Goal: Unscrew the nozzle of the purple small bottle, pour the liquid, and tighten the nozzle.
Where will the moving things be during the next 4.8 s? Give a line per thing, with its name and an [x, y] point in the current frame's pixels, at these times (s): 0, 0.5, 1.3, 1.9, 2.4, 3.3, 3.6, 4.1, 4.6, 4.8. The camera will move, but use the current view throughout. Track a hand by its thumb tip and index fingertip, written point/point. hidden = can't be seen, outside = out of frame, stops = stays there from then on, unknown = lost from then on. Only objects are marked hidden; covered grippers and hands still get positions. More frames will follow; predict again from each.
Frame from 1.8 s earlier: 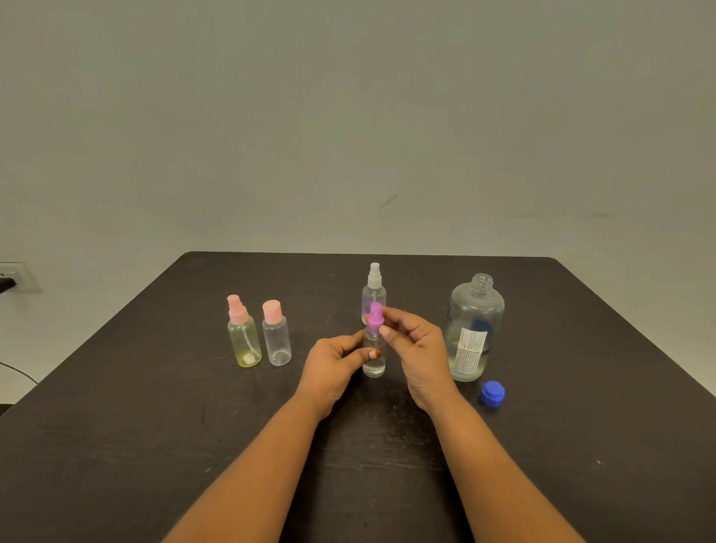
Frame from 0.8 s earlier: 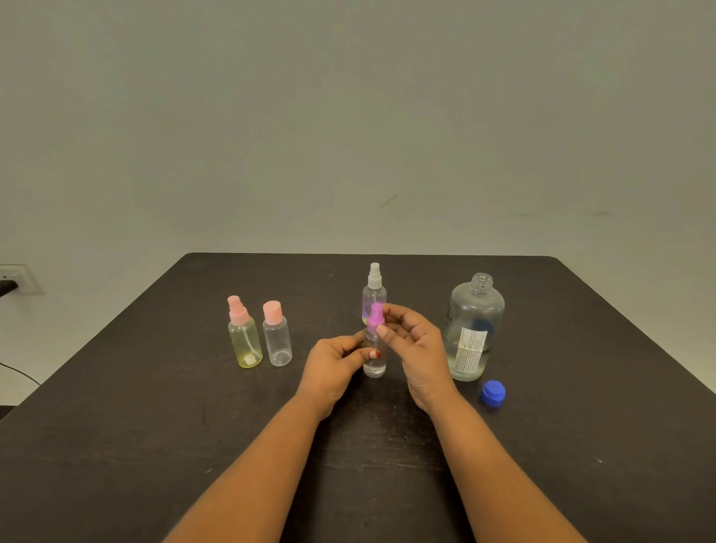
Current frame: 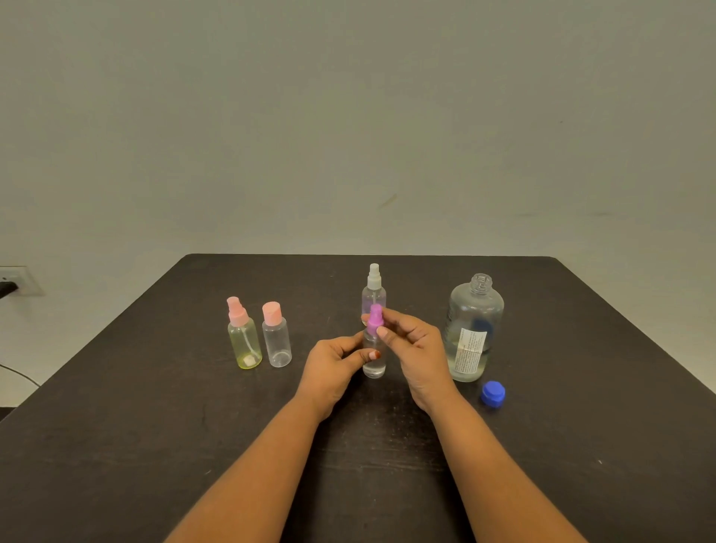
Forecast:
small clear spray bottle with purple nozzle: [375, 344] [375, 343] [376, 344] [376, 344] [375, 343] [376, 343] [376, 343] [354, 312] [344, 296] [344, 296]
left hand: [374, 350]/[377, 334] [374, 350]/[376, 333] [376, 350]/[378, 335] [377, 350]/[380, 334] [376, 350]/[379, 333] [378, 352]/[382, 334] [379, 355]/[384, 332] [344, 317]/[344, 305] [336, 300]/[345, 299] [336, 302]/[343, 297]
right hand: [379, 329]/[373, 308] [381, 329]/[373, 307] [375, 333]/[374, 310] [376, 333]/[373, 308] [380, 331]/[373, 303] [381, 333]/[375, 309] [382, 348]/[382, 322] [365, 321]/[352, 310] [352, 296]/[343, 305] [351, 297]/[344, 306]

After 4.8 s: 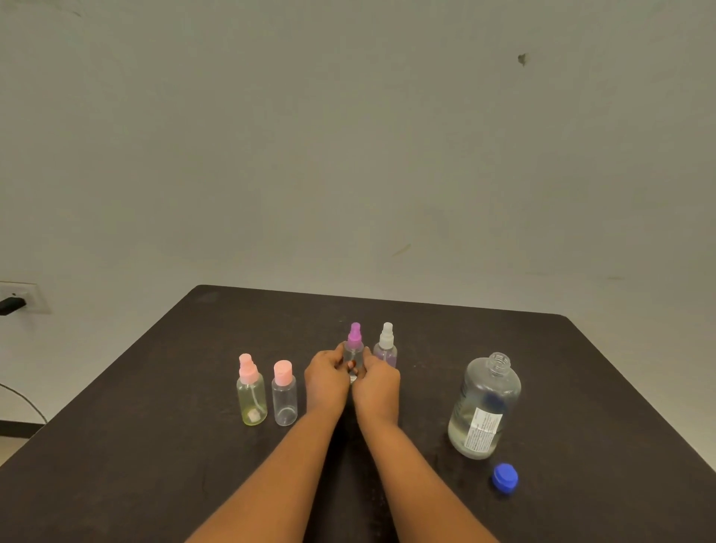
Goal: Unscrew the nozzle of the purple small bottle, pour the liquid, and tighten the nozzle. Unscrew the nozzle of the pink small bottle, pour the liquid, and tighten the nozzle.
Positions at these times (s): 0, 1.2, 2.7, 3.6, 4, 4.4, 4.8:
small clear bottle: [285, 401] [285, 402] [380, 436] stops
pink bottle cap: [283, 372] [285, 370] [384, 403] stops
left hand: [346, 358]/[353, 353] [273, 414]/[261, 387] [396, 439]/[393, 404] [392, 438]/[393, 405] [386, 430]/[393, 401] [391, 433]/[394, 394] [391, 434]/[398, 405]
right hand: [361, 356]/[353, 362] [278, 410]/[288, 385] [375, 450]/[383, 429] [367, 403]/[390, 388] [367, 399]/[387, 391] [377, 406]/[376, 373] [369, 407]/[396, 390]

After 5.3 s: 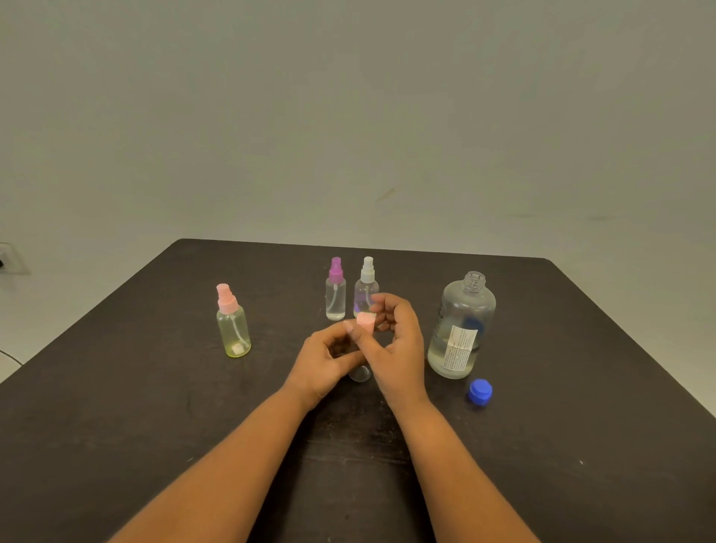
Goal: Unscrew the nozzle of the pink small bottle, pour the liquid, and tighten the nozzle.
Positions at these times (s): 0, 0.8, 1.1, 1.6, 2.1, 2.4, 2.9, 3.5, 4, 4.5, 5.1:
small clear bottle: [361, 357] [361, 357] [362, 357] [361, 357] [362, 357] [361, 357] [361, 357] [361, 354] [364, 352] [364, 351] [362, 341]
pink bottle cap: [366, 322] [365, 322] [365, 321] [365, 321] [365, 322] [364, 322] [365, 320] [402, 321] [369, 398] [359, 417] [358, 418]
left hand: [371, 352]/[376, 331] [367, 355]/[373, 337] [370, 352]/[376, 323] [370, 354]/[374, 331] [369, 355]/[374, 337] [370, 352]/[375, 324] [372, 352]/[376, 321] [373, 356]/[375, 325] [372, 356]/[372, 316] [371, 357]/[366, 322] [366, 347]/[361, 318]
right hand: [349, 324]/[367, 299] [348, 324]/[379, 290] [354, 325]/[379, 292] [346, 325]/[379, 293] [344, 326]/[380, 291] [352, 329]/[377, 289] [353, 325]/[379, 289] [396, 326]/[406, 301] [366, 412]/[363, 386] [359, 433]/[348, 400] [423, 320]/[491, 307]

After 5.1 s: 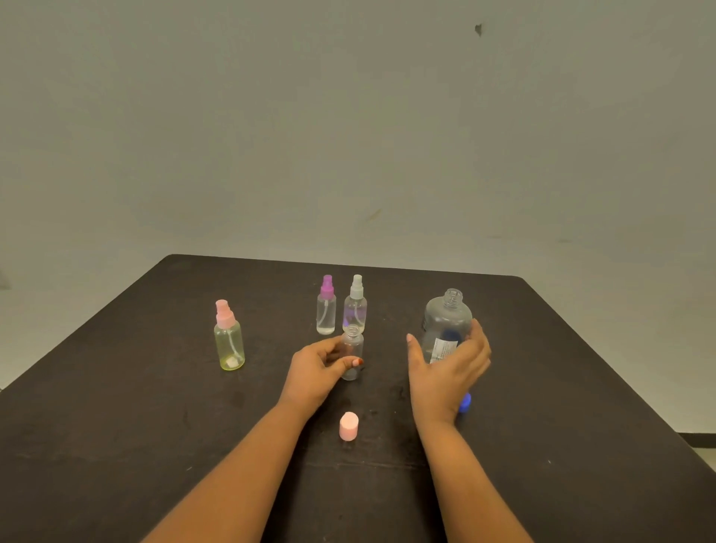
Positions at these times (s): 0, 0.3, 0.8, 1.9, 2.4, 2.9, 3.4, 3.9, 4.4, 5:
large clear labeled bottle: [444, 338] [442, 338] [441, 334] [418, 335] [419, 334] [419, 331] [419, 327] stops
left hand: [355, 359]/[350, 331] [356, 360]/[350, 334] [356, 359]/[349, 334] [359, 361]/[350, 343] [359, 362]/[350, 346] stops
right hand: [408, 334]/[469, 322] [413, 339]/[464, 325] [415, 339]/[459, 315] [415, 358]/[413, 310] [417, 357]/[414, 310] [422, 355]/[414, 308] [424, 348]/[412, 303] [428, 342]/[411, 300] stops

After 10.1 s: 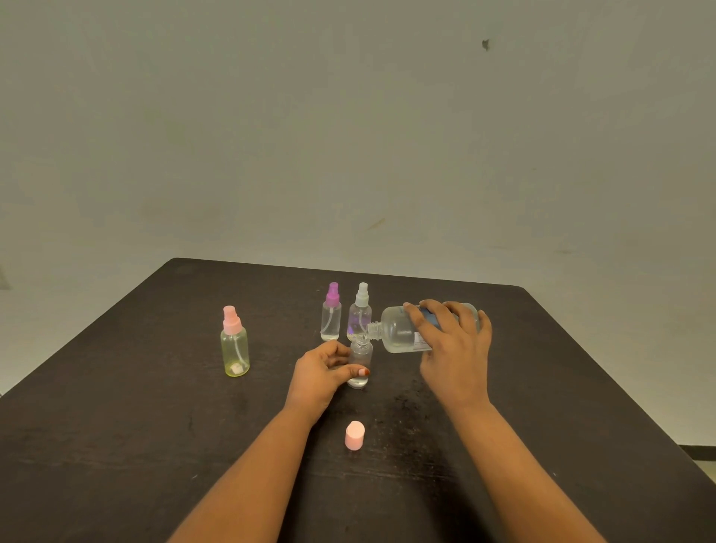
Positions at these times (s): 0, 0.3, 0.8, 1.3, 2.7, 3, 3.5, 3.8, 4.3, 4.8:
pink bottle cap: [355, 434] [355, 434] [355, 434] [355, 434] [355, 434] [355, 434] [358, 417] [367, 329] [361, 334] [359, 337]
large clear labeled bottle: [424, 328] [425, 329] [424, 328] [423, 336] [446, 344] stops
right hand: [435, 350]/[414, 306] [435, 351]/[414, 306] [436, 350]/[415, 306] [431, 362]/[417, 313] [401, 349]/[454, 317] [349, 403]/[359, 370] [343, 415]/[344, 402] [365, 326]/[363, 319] [356, 326]/[353, 322] [356, 325]/[352, 322]

